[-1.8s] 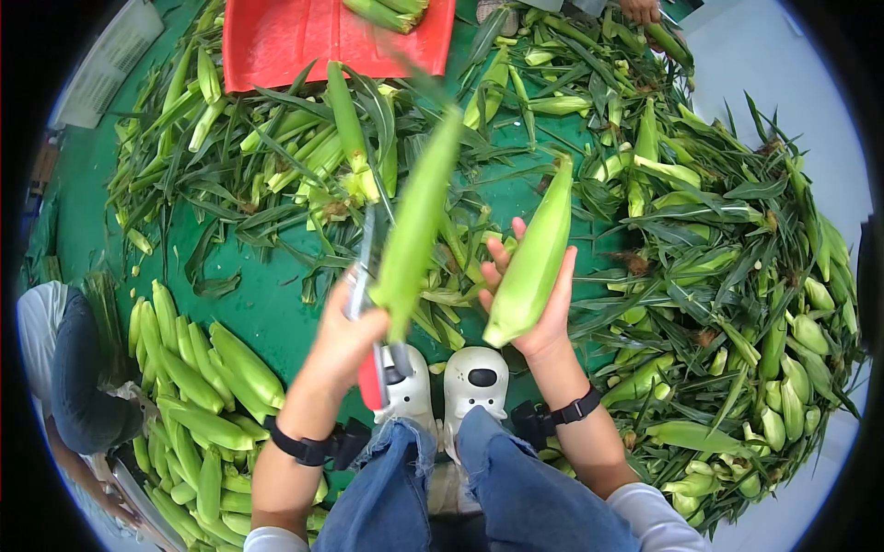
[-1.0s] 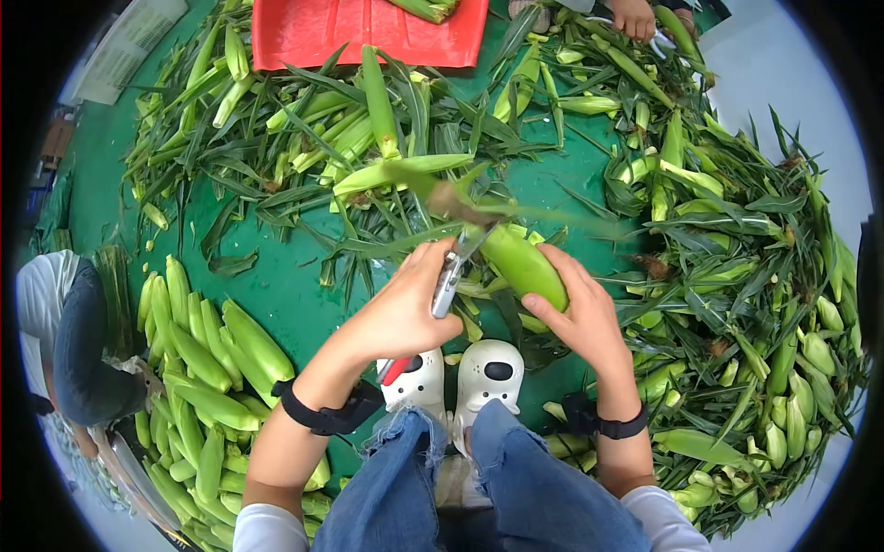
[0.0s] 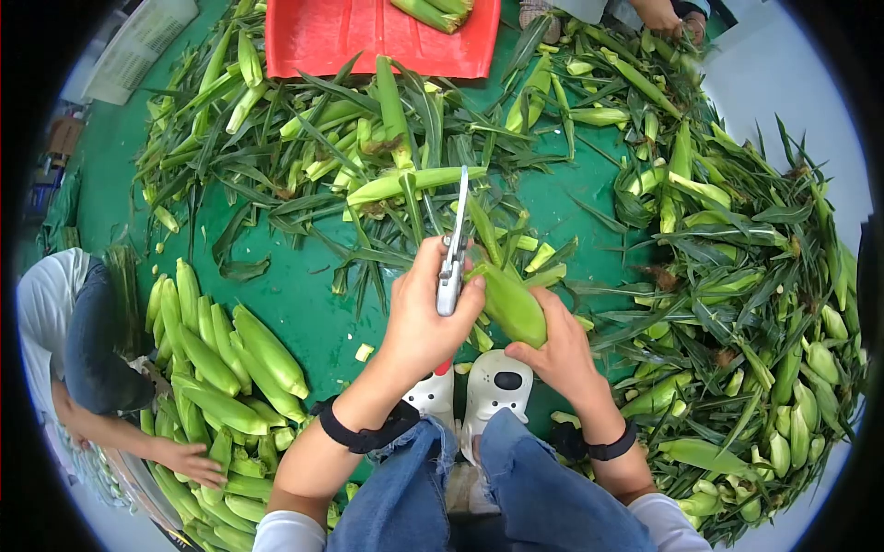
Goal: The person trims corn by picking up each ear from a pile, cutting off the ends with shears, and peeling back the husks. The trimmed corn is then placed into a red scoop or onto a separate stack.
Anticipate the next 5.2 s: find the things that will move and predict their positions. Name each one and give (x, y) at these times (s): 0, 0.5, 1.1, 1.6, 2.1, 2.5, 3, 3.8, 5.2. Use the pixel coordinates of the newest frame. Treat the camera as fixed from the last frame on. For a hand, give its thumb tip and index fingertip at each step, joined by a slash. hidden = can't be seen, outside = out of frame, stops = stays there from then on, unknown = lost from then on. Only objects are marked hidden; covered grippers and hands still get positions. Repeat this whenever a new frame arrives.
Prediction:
red-handled pruning shears: (452, 269) (442, 266) (450, 292) (390, 320) (342, 342) (311, 356) (494, 335) (469, 281) (462, 285)
green ear of corn: (511, 304) (502, 297) (536, 263) hidden hidden hidden hidden hidden hidden
green ear of corn: (729, 283) (729, 283) (729, 283) (729, 283) (726, 288) (676, 278) (622, 259) (593, 268) (526, 275)
strip of corn husk: hidden hidden hidden hidden hidden hidden hidden (518, 259) (419, 227)
left hand: (478, 282)/(469, 249) (458, 283)/(468, 244) (505, 328)/(460, 257) (213, 403)/(187, 387) (203, 432)/(173, 425) (343, 368)/(319, 318) (506, 352)/(508, 316) (488, 313)/(489, 270) (459, 311)/(459, 279)
right hand: (500, 352)/(533, 293) (489, 351)/(510, 281) (526, 297)/(544, 253) (734, 297)/(740, 297) (699, 285)/(712, 304) (683, 276)/(679, 273) (594, 258)/(616, 242) (622, 265)/(588, 237) (552, 326)/(559, 265)

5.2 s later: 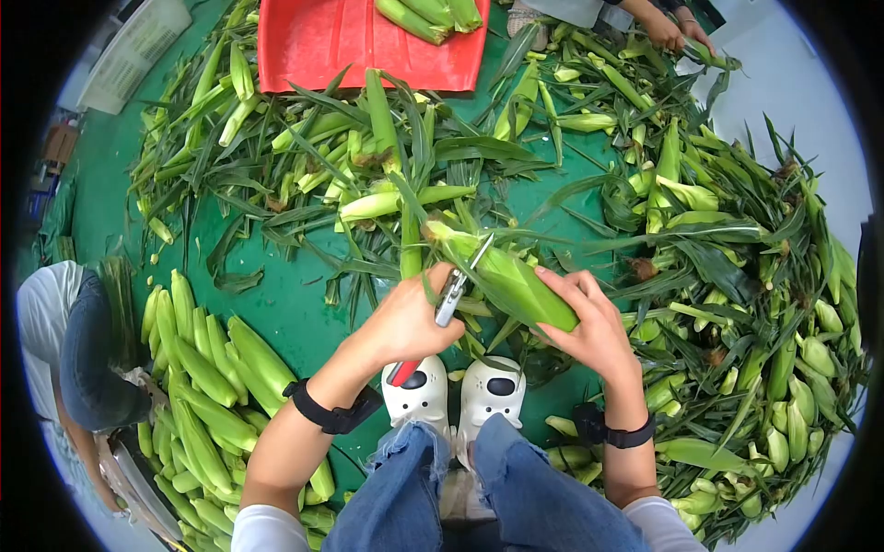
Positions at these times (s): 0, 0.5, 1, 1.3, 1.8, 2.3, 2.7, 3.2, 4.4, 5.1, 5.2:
red-handled pruning shears: (452, 294) (432, 279) (438, 214) (440, 253) (450, 269) (436, 260) (435, 256) (282, 358) hidden (510, 317) (506, 323)
green ear of corn: (514, 283) (577, 282) (520, 311) (526, 300) (510, 304) (508, 291) (504, 299) (315, 333) hidden hidden hidden
green ear of corn: hidden hidden hidden hidden hidden hidden hidden hidden (599, 324) (635, 261) (628, 256)
left hand: (449, 320)/(448, 288) (448, 300)/(460, 266) (464, 230)/(455, 192) (475, 267)/(465, 228) (469, 284)/(463, 257) (462, 272)/(463, 234) (469, 264)/(459, 230) (316, 360)/(280, 326) (211, 454)/(185, 442) (531, 336)/(530, 297) (524, 342)/(526, 303)
right hand: (541, 332)/(547, 272) (610, 266)/(562, 260) (530, 331)/(525, 294) (542, 297)/(513, 281) (502, 343)/(535, 293) (493, 346)/(501, 278) (497, 328)/(501, 273) (604, 289)/(602, 276) (607, 322)/(590, 314) (587, 263)/(616, 235) (585, 260)/(615, 234)

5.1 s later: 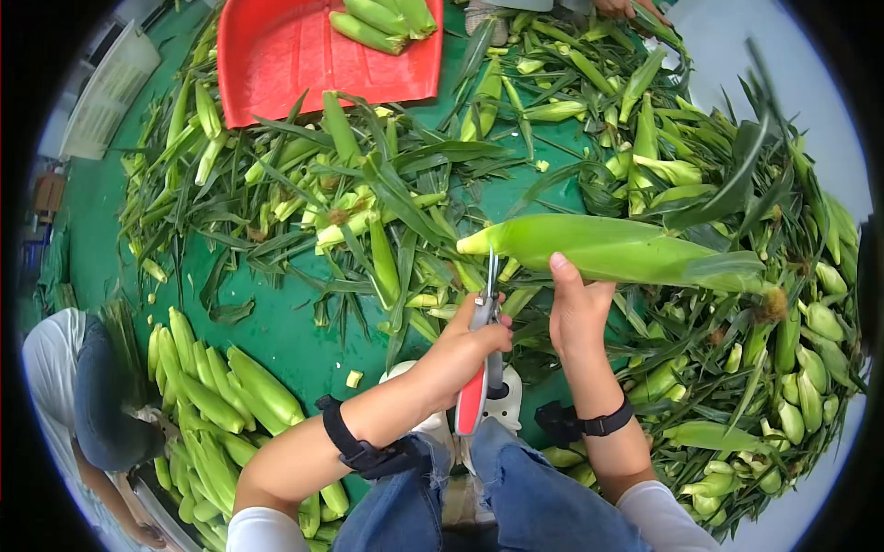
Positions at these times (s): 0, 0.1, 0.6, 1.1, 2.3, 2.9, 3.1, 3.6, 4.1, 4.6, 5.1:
red-handled pruning shears: (483, 324) (480, 330) (442, 316) (397, 316) (446, 326) (418, 289) (414, 288) (407, 280) (397, 287) (432, 329) (401, 275)
green ear of corn: (608, 251) (603, 245) (593, 232) (548, 274) (517, 319) (501, 307) (497, 316) (502, 298) (507, 286) (509, 301) (525, 294)
strip of corn husk: hidden hidden hidden (460, 257) (357, 209) stops
left hand: (504, 342)/(504, 301) (497, 348)/(500, 307) (466, 337)/(453, 310) (424, 332)/(427, 294) (457, 357)/(472, 297) (453, 302)/(436, 267) (430, 300)/(423, 267) (419, 293)/(428, 254) (430, 313)/(432, 258) (425, 361)/(436, 282) (404, 306)/(387, 267)
right hand: (555, 260)/(586, 227) (552, 258)/(584, 226) (556, 247)/(570, 227) (573, 273)/(524, 241) (533, 313)/(497, 303) (480, 359)/(507, 301) (480, 359)/(511, 302) (456, 361)/(474, 283) (481, 336)/(490, 273) (494, 340)/(502, 290) (503, 324)/(520, 266)

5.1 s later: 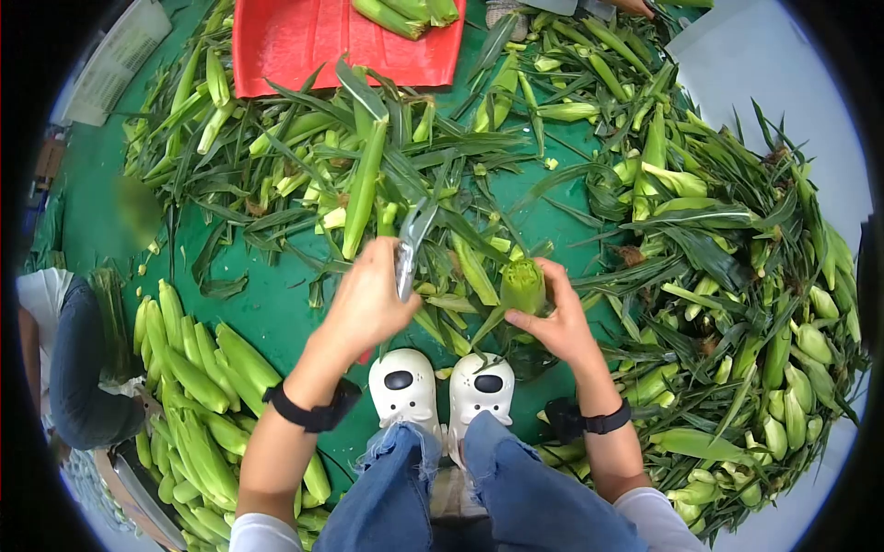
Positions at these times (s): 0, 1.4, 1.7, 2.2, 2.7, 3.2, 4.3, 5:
red-handled pruning shears: (407, 259) hidden (259, 404) (379, 338) (345, 331) (455, 344) (480, 358) (484, 313)
green ear of corn: (524, 290) (339, 7) stops
green ear of corn: hidden hidden hidden (609, 278) (584, 287) (528, 288) (601, 267) (570, 272)
left hand: (408, 291)/(394, 250) (205, 489)/(176, 467) (282, 422)/(262, 365) (409, 361)/(395, 313) (371, 352)/(358, 299) (490, 326)/(512, 323) (494, 379)/(514, 345) (506, 346)/(480, 282)
right hand: (507, 317)/(528, 260) (656, 324)/(655, 314) (665, 232)/(658, 246) (569, 337)/(573, 339) (584, 273)/(590, 275) (535, 300)/(548, 267) (620, 262)/(620, 240) (581, 263)/(583, 242)

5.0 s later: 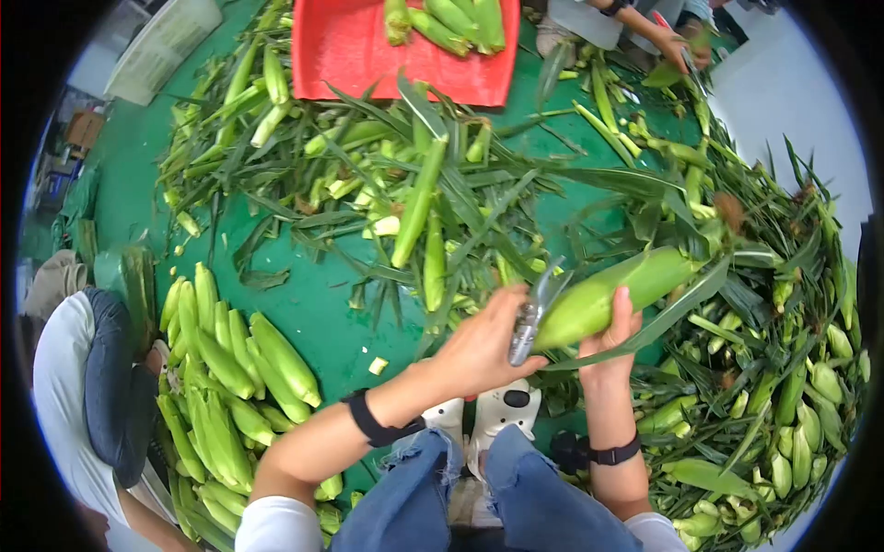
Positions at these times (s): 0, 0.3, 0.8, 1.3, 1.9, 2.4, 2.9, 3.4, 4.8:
red-handled pruning shears: (526, 328) (509, 345) (460, 220) (531, 302) (490, 310) (513, 337) (521, 275) (517, 282) (481, 273)
green ear of corn: (608, 297) (582, 303) (632, 292) (558, 302) (561, 308) (583, 319) (570, 307) (559, 340) (537, 307)
left hand: (543, 361)/(526, 299) (522, 379)/(515, 329) (467, 247)/(447, 185) (540, 330)/(529, 271) (487, 340)/(507, 278) (517, 371)/(536, 322) (543, 292)/(547, 245) (546, 305)/(539, 264) (500, 288)/(503, 254)
right hand: (619, 289)/(621, 270) (597, 290)/(589, 271) (672, 286)/(640, 253) (552, 324)/(569, 282) (586, 351)/(591, 298) (603, 308)/(580, 290) (584, 321)/(572, 286) (587, 349)/(550, 318) (579, 273)/(555, 270)

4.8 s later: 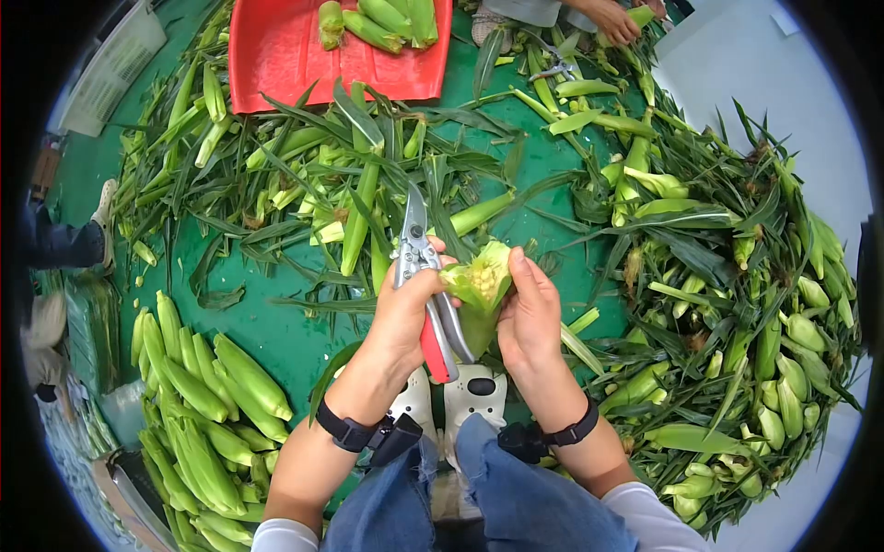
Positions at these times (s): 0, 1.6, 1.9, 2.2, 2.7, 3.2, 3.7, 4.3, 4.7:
red-handled pruning shears: (418, 265) hidden hidden (281, 376) (374, 282) (395, 339) (394, 330) (392, 314) (418, 347)
green ear of corn: (671, 210) (671, 210) (671, 210) (679, 228) (604, 300) (572, 307) (413, 291) (540, 175) (570, 249)

